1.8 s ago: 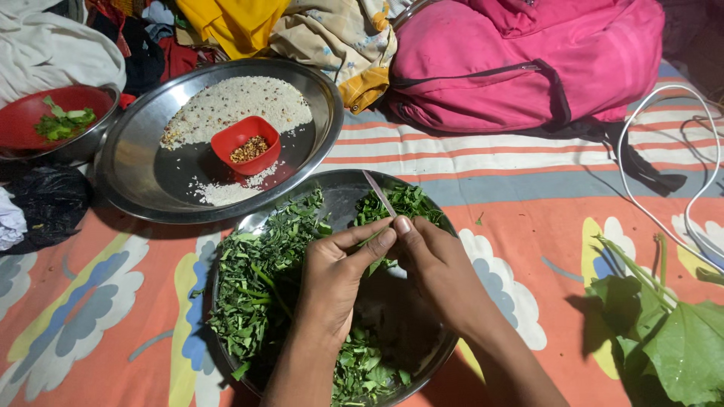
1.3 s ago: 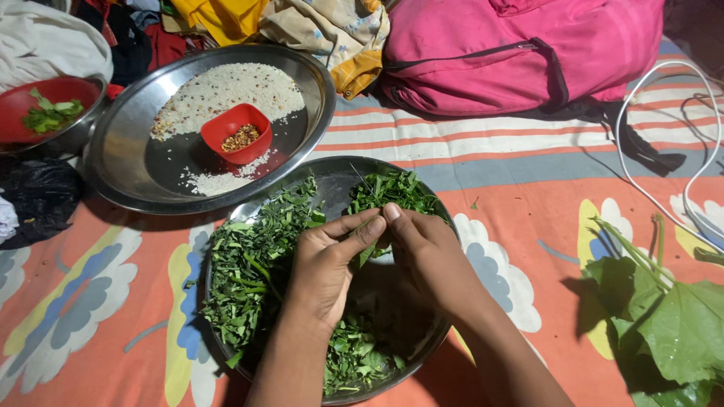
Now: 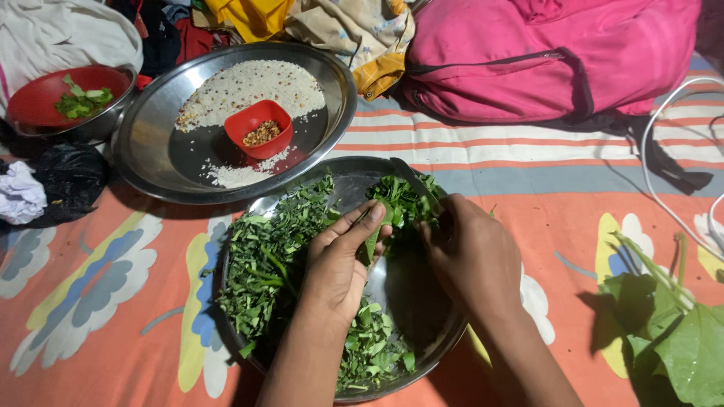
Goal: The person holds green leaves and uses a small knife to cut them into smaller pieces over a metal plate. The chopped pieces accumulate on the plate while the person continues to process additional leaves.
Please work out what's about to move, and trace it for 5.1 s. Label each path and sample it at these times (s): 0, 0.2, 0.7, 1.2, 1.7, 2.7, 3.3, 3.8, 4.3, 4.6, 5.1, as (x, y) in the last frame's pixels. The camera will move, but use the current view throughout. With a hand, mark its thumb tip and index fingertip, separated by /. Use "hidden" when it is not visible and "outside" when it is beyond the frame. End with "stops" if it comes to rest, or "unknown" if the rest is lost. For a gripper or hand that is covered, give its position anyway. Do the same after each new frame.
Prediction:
small knife with red handle: (437, 207) (451, 198) (428, 216) (428, 211) (415, 224) (398, 212) (397, 212) (402, 208) (398, 208) (396, 212) (414, 203)
left hand: (377, 215)/(378, 207) (380, 215)/(380, 207) (378, 214)/(379, 207) (378, 215)/(382, 207) (372, 210)/(374, 204) (389, 226)/(394, 211) (391, 226)/(403, 218) (389, 221)/(397, 214) (386, 228)/(397, 213) (391, 228)/(398, 212) (395, 227)/(396, 213)
right hand: (419, 223)/(442, 211) (428, 222)/(453, 204) (412, 221)/(410, 223) (417, 213)/(414, 229) (397, 227)/(403, 222) (401, 213)/(391, 240) (401, 214)/(400, 247) (413, 206)/(413, 248) (398, 216)/(404, 239) (397, 214)/(400, 240) (414, 194)/(414, 236)

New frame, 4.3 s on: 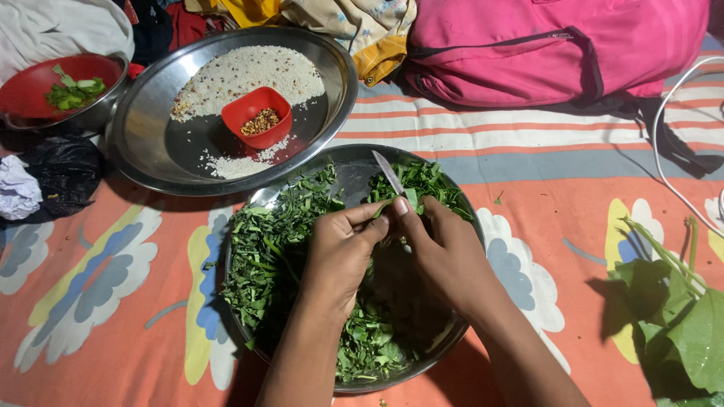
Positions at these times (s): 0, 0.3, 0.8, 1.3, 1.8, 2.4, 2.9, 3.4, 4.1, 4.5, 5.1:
small knife with red handle: (403, 197) (400, 201) (418, 191) (443, 192) (420, 212) (424, 202) (428, 200) (435, 194) (405, 193) (397, 194) (403, 192)
small folded green leaf: (386, 211) (385, 213) (391, 212) (380, 205) (383, 204) (399, 207) (406, 213) (410, 207) (398, 204) stops
left hand: (390, 218)/(401, 202) (396, 217)/(402, 201) (399, 216)/(400, 202) (389, 209)/(386, 196) (389, 204)/(386, 195) (395, 213)/(397, 199) (400, 220)/(393, 202) (401, 217)/(400, 200) (396, 213)/(401, 203) (396, 213)/(403, 202) (394, 208)/(393, 194)
right hand: (402, 205)/(408, 228) (401, 202)/(404, 230) (419, 182)/(419, 225) (443, 221)/(447, 189) (398, 221)/(405, 214) (406, 218)/(407, 210) (414, 221)/(413, 206) (418, 212)/(415, 197) (414, 198)/(404, 219) (411, 198)/(410, 232) (413, 190)/(395, 222)

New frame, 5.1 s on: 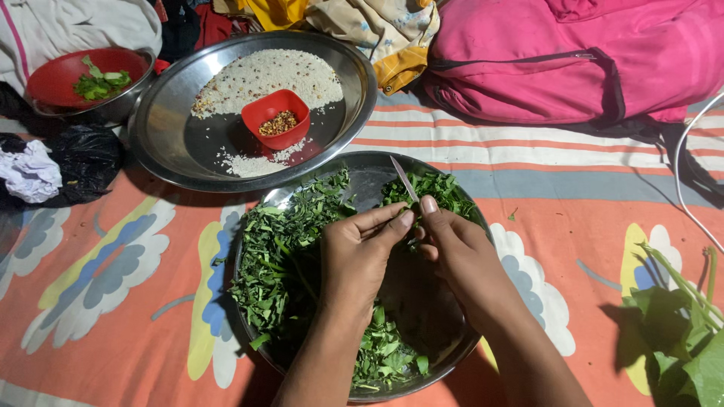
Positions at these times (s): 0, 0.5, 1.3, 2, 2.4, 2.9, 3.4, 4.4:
small knife with red handle: (419, 202) (415, 204) (411, 205) (410, 202) (405, 205) (435, 203) (409, 200) (419, 202)
right hand: (429, 201)/(408, 231) (425, 203)/(406, 232) (424, 205)/(423, 243) (423, 203)/(404, 236) (418, 207)/(399, 236) (444, 192)/(428, 237) (418, 202)/(412, 241) (429, 204)/(413, 233)

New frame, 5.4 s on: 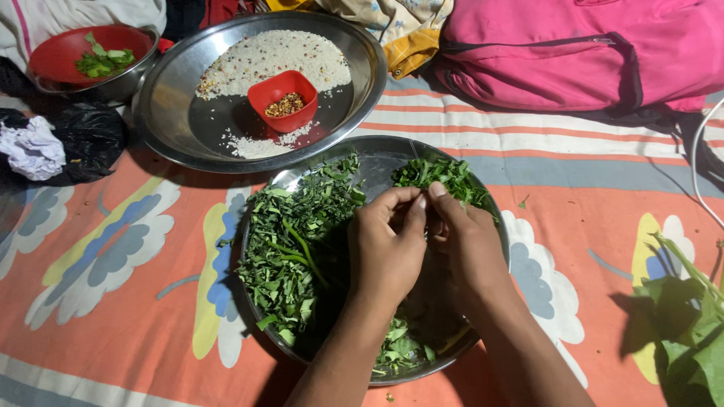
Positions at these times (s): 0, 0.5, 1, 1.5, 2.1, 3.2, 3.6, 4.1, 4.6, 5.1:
small knife with red handle: (428, 188) (433, 184) (430, 187) (423, 187) (448, 186) (459, 194) (464, 192) (467, 194) (439, 185) (489, 175)
left hand: (423, 201)/(426, 198) (422, 198)/(424, 199) (423, 202)/(422, 200) (420, 201)/(421, 202) (422, 214)/(420, 211) (420, 209)/(410, 206) (411, 218)/(406, 203) (433, 211)/(424, 176) (438, 205)/(433, 194) (421, 209)/(408, 172)
right hand: (438, 186)/(419, 211) (442, 189)/(424, 224) (437, 195)/(422, 227) (438, 195)/(446, 233) (453, 216)/(466, 199) (450, 212)/(467, 192) (459, 209)/(472, 187) (444, 208)/(468, 194) (448, 218)/(444, 180) (479, 194)/(487, 171)

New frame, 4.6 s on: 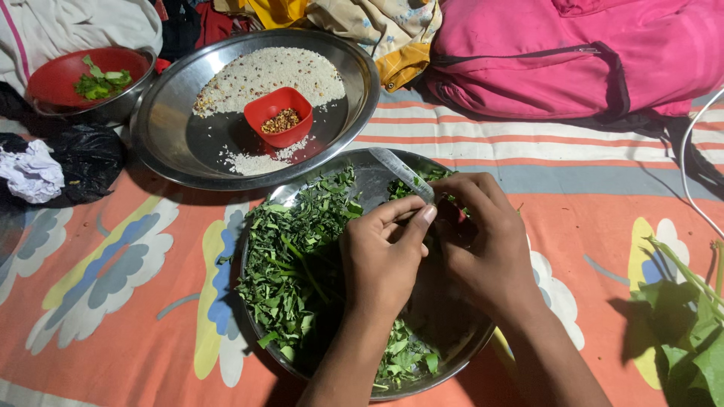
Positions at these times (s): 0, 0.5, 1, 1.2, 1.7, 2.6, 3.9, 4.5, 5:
small knife with red handle: (430, 196) (482, 187) (532, 188) (566, 215) (574, 198) stops
large green leaf with long stem: (706, 357) (706, 357) (706, 357) (706, 357) (706, 357) (625, 152) (452, 230) (479, 242) (452, 247)
left hand: (432, 213)/(426, 202) (416, 218)/(402, 182) (415, 212)/(408, 195) (414, 208)/(413, 191) (487, 219)/(483, 204) (482, 222)/(482, 204) (423, 201)/(418, 178) (449, 215)/(440, 194) (427, 210)/(428, 209)
right hand: (441, 226)/(436, 189) (471, 202)/(478, 179) (503, 196)/(520, 186) (524, 204)/(545, 180) (723, 236)/outside outside (498, 255)/(492, 188) (497, 192)/(503, 175) (457, 219)/(486, 201)

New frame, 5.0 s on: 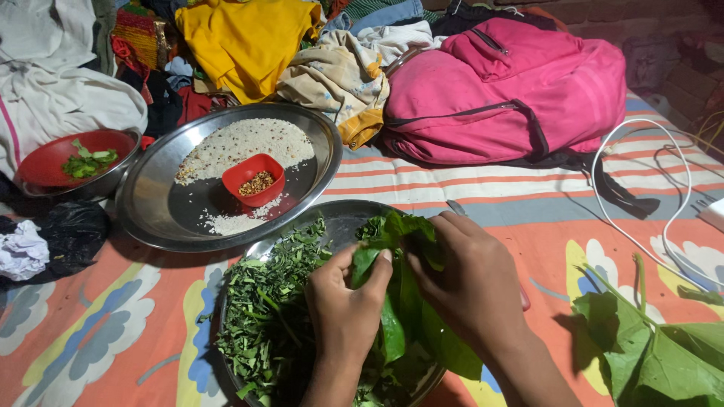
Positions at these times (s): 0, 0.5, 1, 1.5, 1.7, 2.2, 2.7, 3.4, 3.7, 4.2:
large green leaf with long stem: (414, 283) (378, 249) (384, 259) (378, 289) (382, 282) (381, 286) (377, 283) (398, 271) (387, 263) (387, 259)
left hand: (386, 251)/(388, 250) (363, 247)/(370, 246) (369, 244)/(375, 244) (365, 250)/(376, 234) (379, 265)/(380, 235) (378, 263)/(380, 240) (376, 261)/(375, 248) (375, 266)/(394, 246) (389, 264)/(382, 253) (368, 251)/(378, 250)
right hand: (410, 257)/(431, 239) (374, 268)/(385, 244) (414, 254)/(382, 236) (402, 258)/(396, 251) (408, 250)/(401, 235) (404, 246)/(386, 247) (395, 259)/(390, 242) (414, 247)/(405, 231) (405, 254)/(399, 237) (408, 252)/(400, 236)

